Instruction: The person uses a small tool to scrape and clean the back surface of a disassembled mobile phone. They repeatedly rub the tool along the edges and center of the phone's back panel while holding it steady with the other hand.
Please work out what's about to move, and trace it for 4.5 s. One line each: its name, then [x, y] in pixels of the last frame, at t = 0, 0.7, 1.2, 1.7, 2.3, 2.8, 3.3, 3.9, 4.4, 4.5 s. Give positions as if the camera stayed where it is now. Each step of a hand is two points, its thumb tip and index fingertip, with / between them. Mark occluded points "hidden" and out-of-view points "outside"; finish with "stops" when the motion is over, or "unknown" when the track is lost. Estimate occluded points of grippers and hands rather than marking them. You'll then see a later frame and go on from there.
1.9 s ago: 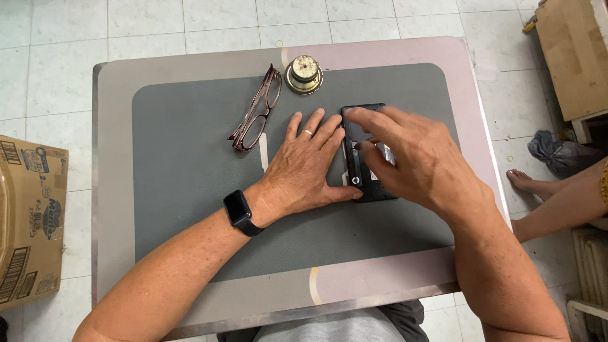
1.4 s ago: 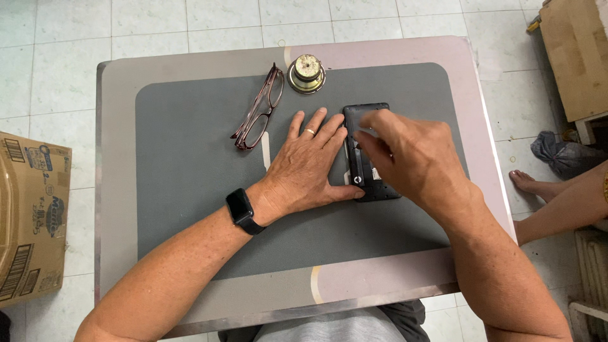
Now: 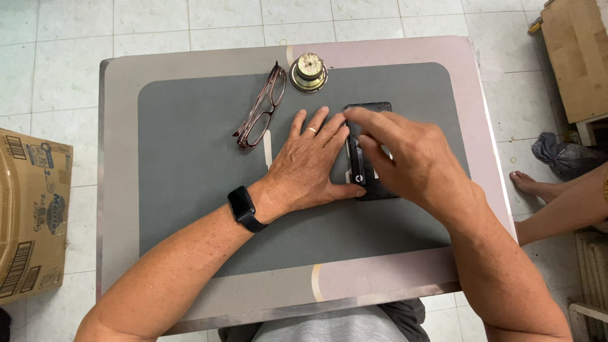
right hand: [369, 136]/[348, 113] [377, 140]/[344, 117] [372, 139]/[347, 124] [375, 132]/[355, 116] [377, 140]/[345, 123] [378, 139]/[351, 120] [371, 137]/[357, 114] [366, 136]/[357, 116] [377, 147]/[344, 126] [378, 148]/[343, 129]

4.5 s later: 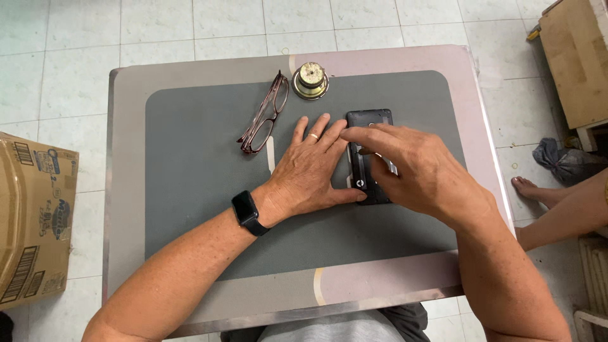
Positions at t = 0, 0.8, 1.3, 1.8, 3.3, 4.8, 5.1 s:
left hand: [363, 198]/[352, 132] [363, 198]/[346, 138] [363, 199]/[346, 138] [362, 198]/[345, 138] [363, 198]/[347, 136] [367, 198]/[342, 143] [367, 199]/[342, 144]
right hand: [378, 153]/[344, 136] [362, 144]/[352, 124] [371, 141]/[354, 124] [381, 141]/[355, 120] [379, 144]/[353, 121] [372, 141]/[356, 125] [380, 152]/[347, 132]

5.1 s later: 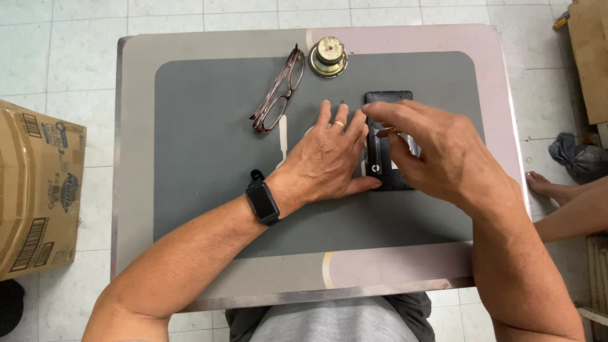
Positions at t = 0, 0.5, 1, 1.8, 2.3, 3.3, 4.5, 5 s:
left hand: [381, 185]/[358, 126] [380, 184]/[359, 126] [380, 186]/[361, 123] [379, 185]/[360, 126] [380, 184]/[360, 125] [379, 182]/[366, 118] [373, 168]/[354, 119] [374, 165]/[363, 142]
right hand: [401, 135]/[367, 112] [391, 122]/[378, 103] [390, 128]/[380, 98] [388, 122]/[380, 101] [395, 120]/[381, 99] [400, 107]/[392, 88] [395, 105]/[380, 92] [391, 103]/[389, 83]

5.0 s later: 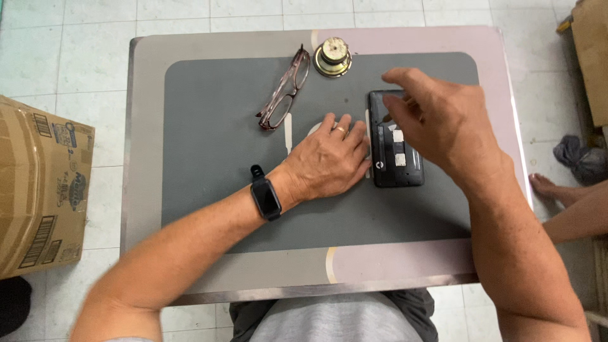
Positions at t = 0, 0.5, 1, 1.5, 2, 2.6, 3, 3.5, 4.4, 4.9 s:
left hand: [373, 161]/[363, 139] [360, 149]/[355, 132] [361, 150]/[355, 132] [353, 144]/[354, 134] [359, 147]/[355, 135] [358, 145]/[350, 139] [362, 152]/[356, 136] [360, 147]/[373, 138] [365, 158]/[372, 148] [365, 157]/[368, 148]
right hand: [390, 99]/[387, 80] [400, 100]/[384, 82] [399, 115]/[371, 91] [395, 108]/[377, 86] [389, 103]/[387, 84] [394, 102]/[385, 83] [391, 110]/[367, 94] [384, 107]/[383, 80] [395, 100]/[379, 87] [398, 104]/[376, 85]

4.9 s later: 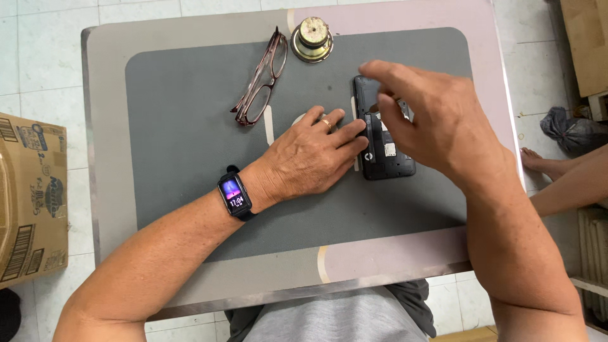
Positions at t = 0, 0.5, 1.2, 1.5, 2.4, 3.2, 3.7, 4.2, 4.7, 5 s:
right hand: [391, 92]/[365, 72] [380, 85]/[379, 69] [382, 91]/[367, 76] [377, 106]/[357, 84] [384, 91]/[372, 71] [375, 88]/[378, 70] [394, 99]/[372, 65] [394, 86]/[377, 66] [388, 92]/[367, 73] [399, 112]/[375, 63]

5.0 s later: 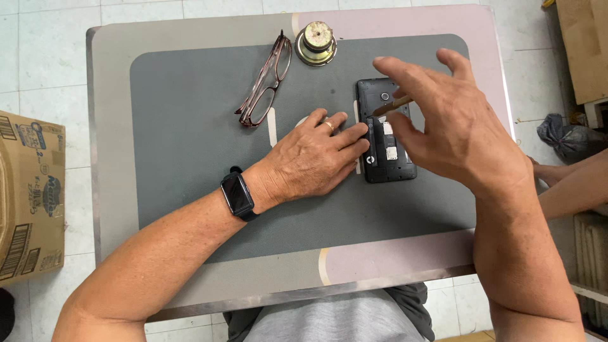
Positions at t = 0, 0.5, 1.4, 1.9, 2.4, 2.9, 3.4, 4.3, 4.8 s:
small precision screwdriver: [392, 105] [383, 109] [385, 107] [385, 107] [389, 105] [383, 109] stops
right hand: [403, 116]/[380, 67] [395, 90]/[380, 69] [393, 93]/[378, 69] [397, 108]/[365, 75] [381, 98]/[378, 73] [400, 120]/[360, 88] [391, 97]/[375, 71] [394, 108]/[363, 79] [383, 116]/[366, 85]

